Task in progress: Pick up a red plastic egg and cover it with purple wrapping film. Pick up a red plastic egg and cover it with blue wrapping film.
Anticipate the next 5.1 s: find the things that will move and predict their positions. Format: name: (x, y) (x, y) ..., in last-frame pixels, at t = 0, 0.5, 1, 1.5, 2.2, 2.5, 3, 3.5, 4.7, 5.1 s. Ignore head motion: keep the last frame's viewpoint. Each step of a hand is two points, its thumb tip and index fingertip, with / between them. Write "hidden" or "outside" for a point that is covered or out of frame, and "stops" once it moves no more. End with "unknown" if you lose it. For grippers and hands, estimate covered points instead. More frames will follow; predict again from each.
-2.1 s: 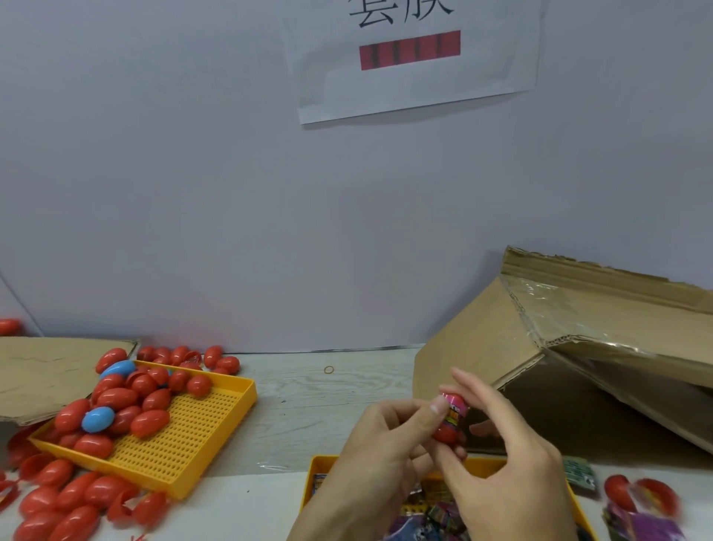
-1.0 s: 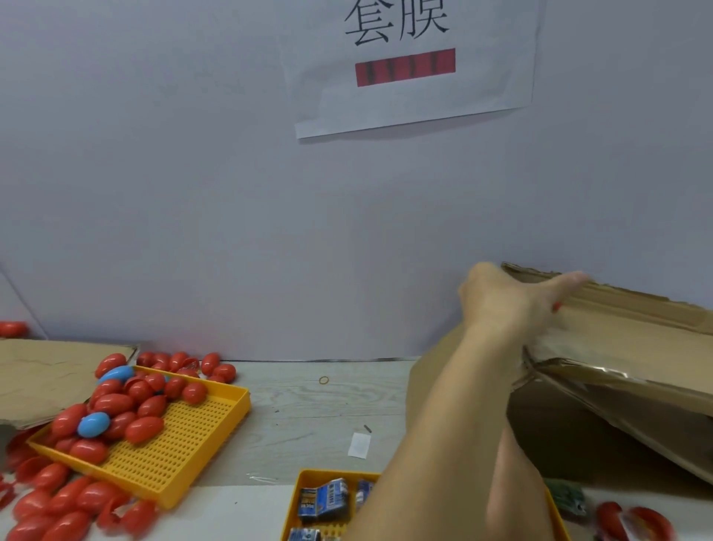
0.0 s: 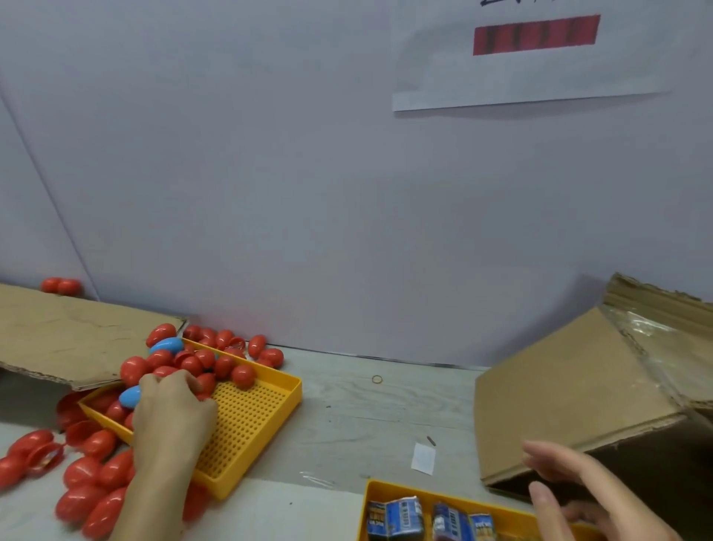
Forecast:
red plastic egg: (260, 394) (340, 374) (445, 348) (423, 443) (413, 425) (414, 424) (443, 452) (461, 470) (447, 501) (454, 524)
green wrapping film: hidden hidden hidden hidden hidden hidden (531, 492) (535, 483) outside outside
left hand: (203, 404)/(199, 394) (261, 360)/(250, 350) (451, 336)/(451, 337) (401, 422)/(420, 404) (412, 402)/(417, 390) (414, 402)/(419, 390) (468, 435)/(468, 432) (515, 460)/(516, 486) outside outside
right hand: (508, 496)/(505, 464) (510, 491)/(502, 465) (484, 485)/(476, 470) (469, 512)/(457, 496) outside outside (552, 494)/(517, 474) (538, 503)/(514, 458) (552, 482)/(537, 466) (558, 481)/(543, 456)

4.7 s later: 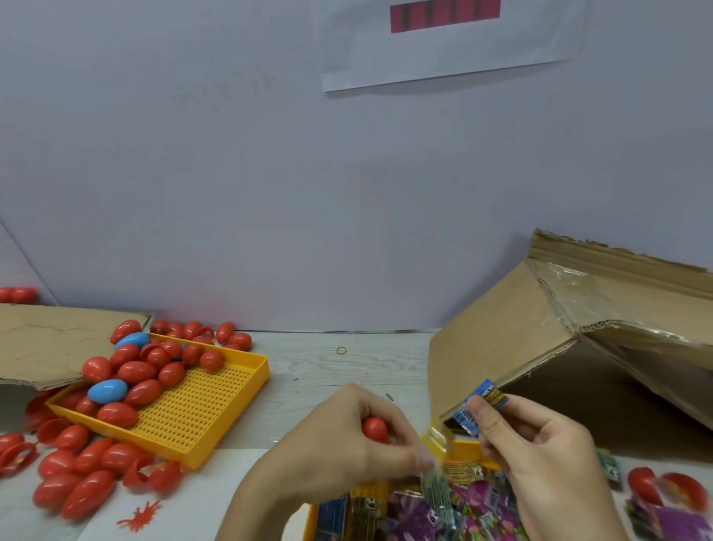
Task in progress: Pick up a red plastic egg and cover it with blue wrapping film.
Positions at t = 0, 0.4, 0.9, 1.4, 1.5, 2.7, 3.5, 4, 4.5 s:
red plastic egg: (375, 431) (387, 450) (400, 407) (390, 409) (389, 411) (394, 406) (396, 406) (390, 406) (388, 398)
green wrapping film: (436, 491) (441, 507) (436, 490) stops
blue wrapping film: (477, 408) (477, 404) (467, 405) (448, 404) (449, 409) (461, 426) (455, 427) (439, 433) (415, 438)
left hand: (442, 460)/(432, 465) (448, 477)/(444, 475) (462, 414)/(444, 420) (443, 408)/(436, 417) (442, 414)/(435, 423) (454, 414)/(444, 422) (447, 411)/(442, 417) (438, 407)/(436, 413) (433, 399)/(436, 386)
right hand: (468, 407)/(461, 397) (474, 405)/(466, 389) (482, 409)/(448, 394) (473, 410)/(455, 385) (465, 417)/(458, 375) (453, 440)/(451, 382) (440, 436)/(448, 395) (454, 454)/(439, 384) (450, 463)/(412, 424)

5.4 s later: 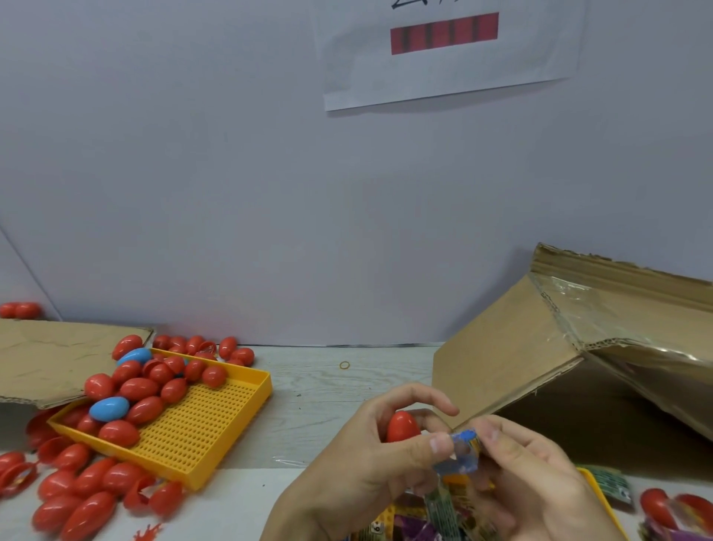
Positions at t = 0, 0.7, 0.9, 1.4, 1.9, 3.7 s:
red plastic egg: (403, 428) (382, 410) (400, 413) (402, 421) (420, 440) (429, 456)
blue wrapping film: (458, 452) (476, 427) (480, 428) (477, 417) (455, 429) (446, 452)
left hand: (459, 447)/(462, 417) (436, 400)/(427, 411) (427, 418)/(433, 403) (435, 425)/(418, 398) (449, 460)/(428, 409) (456, 482)/(439, 443)
right hand: (476, 445)/(447, 454) (487, 430)/(472, 439) (486, 425)/(472, 429) (485, 426)/(467, 421) (457, 425)/(457, 429) (443, 456)/(436, 445)

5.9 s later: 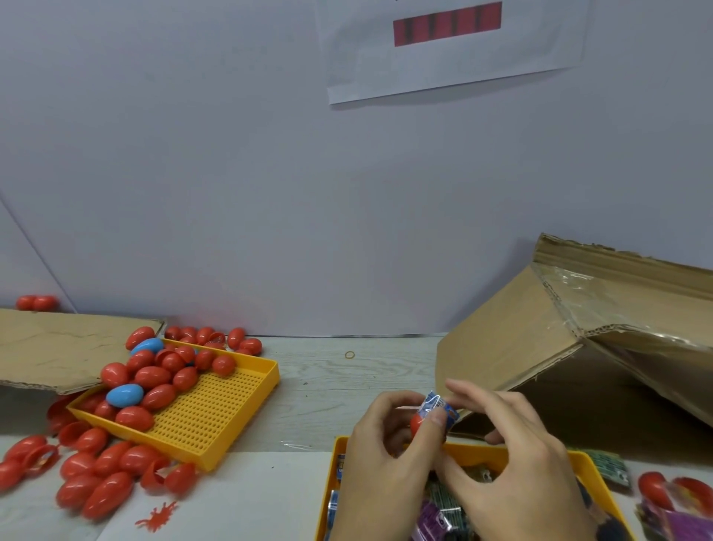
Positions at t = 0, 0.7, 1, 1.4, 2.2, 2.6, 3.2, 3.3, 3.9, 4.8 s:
red plastic egg: (430, 421) (430, 425) (432, 422) (426, 422) (436, 427) (443, 426) (441, 418) (440, 420) (432, 417) (384, 406)
blue wrapping film: (437, 411) (433, 420) (436, 415) (425, 418) (439, 422) (445, 423) (436, 418) (436, 420) (432, 417) (389, 410)
left hand: (443, 408)/(437, 401) (418, 401)/(446, 409) (427, 401)/(449, 407) (437, 406)/(460, 423) (431, 404)/(468, 427) (446, 419)/(465, 424) (466, 432)/(467, 420) (468, 432)/(467, 422) (422, 404)/(461, 425) (398, 396)/(403, 402)
right hand: (429, 474)/(439, 403) (417, 480)/(427, 395) (422, 474)/(435, 390) (430, 471)/(431, 393) (428, 463)/(433, 386) (439, 459)/(434, 384) (451, 450)/(435, 384) (453, 449)/(435, 386) (429, 454)/(437, 382) (452, 425)/(442, 387)

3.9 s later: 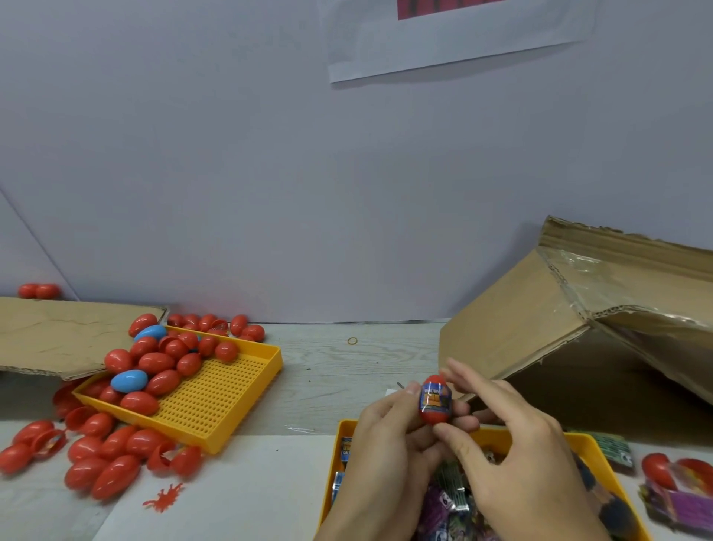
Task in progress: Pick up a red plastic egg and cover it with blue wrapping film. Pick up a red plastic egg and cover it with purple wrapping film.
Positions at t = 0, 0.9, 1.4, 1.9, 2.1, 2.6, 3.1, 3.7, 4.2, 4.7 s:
red plastic egg: (436, 399) (388, 389) (565, 260) hidden hidden hidden hidden hidden hidden hidden
red plastic egg: (226, 351) (226, 351) (226, 351) (226, 351) (226, 351) hidden hidden (395, 374) (385, 361) (389, 357)
blue wrapping film: (436, 399) (392, 393) (559, 237) hidden hidden hidden hidden hidden hidden hidden
left hand: (426, 387)/(465, 407) (402, 379)/(407, 385) (577, 236)/(562, 248) (459, 261)/(474, 267) (289, 319)/(306, 316) (229, 351)/(222, 330) (240, 311)/(235, 331) (399, 360)/(409, 355) (395, 360)/(380, 341) (418, 360)/(383, 336)
right hand: (433, 436)/(442, 364) (457, 407)/(446, 370) unknown

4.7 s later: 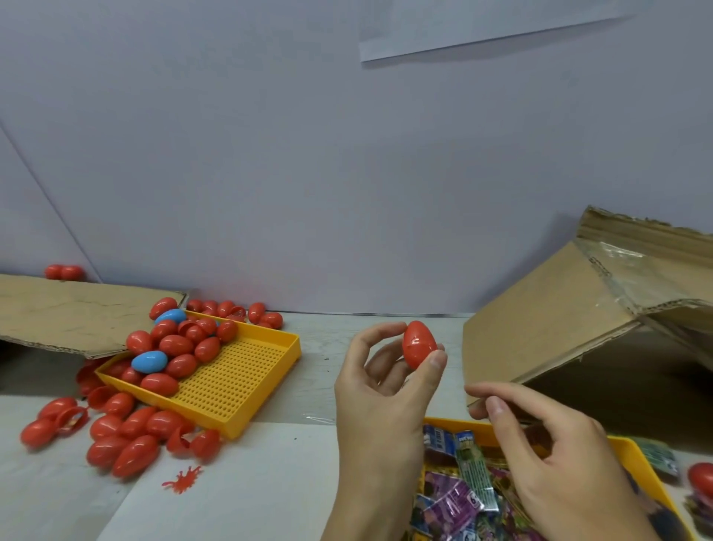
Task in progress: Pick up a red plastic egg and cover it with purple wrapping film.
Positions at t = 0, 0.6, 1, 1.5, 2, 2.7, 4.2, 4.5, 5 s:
red plastic egg: (420, 346) (404, 357) (382, 359) (385, 364) (390, 377) (391, 376) (436, 425) (438, 437) (436, 397)
purple wrapping film: (453, 509) (453, 509) (453, 509) (453, 509) (438, 495) (439, 468) (483, 394) (489, 402) (490, 398)
left hand: (452, 350)/(413, 325) (405, 346)/(429, 321) (377, 341)/(415, 321) (410, 356)/(395, 334) (417, 363)/(407, 341) (414, 363)/(408, 343) (482, 403)/(476, 411) (485, 414)/(482, 421) (498, 399)/(486, 399)
right hand: (482, 404)/(462, 398) (483, 405)/(462, 397) (491, 409)/(459, 390) (442, 466)/(440, 472) (421, 507)/(408, 495) (430, 466)/(423, 449) (503, 413)/(488, 384) (495, 412)/(488, 391) (490, 401)/(503, 404)

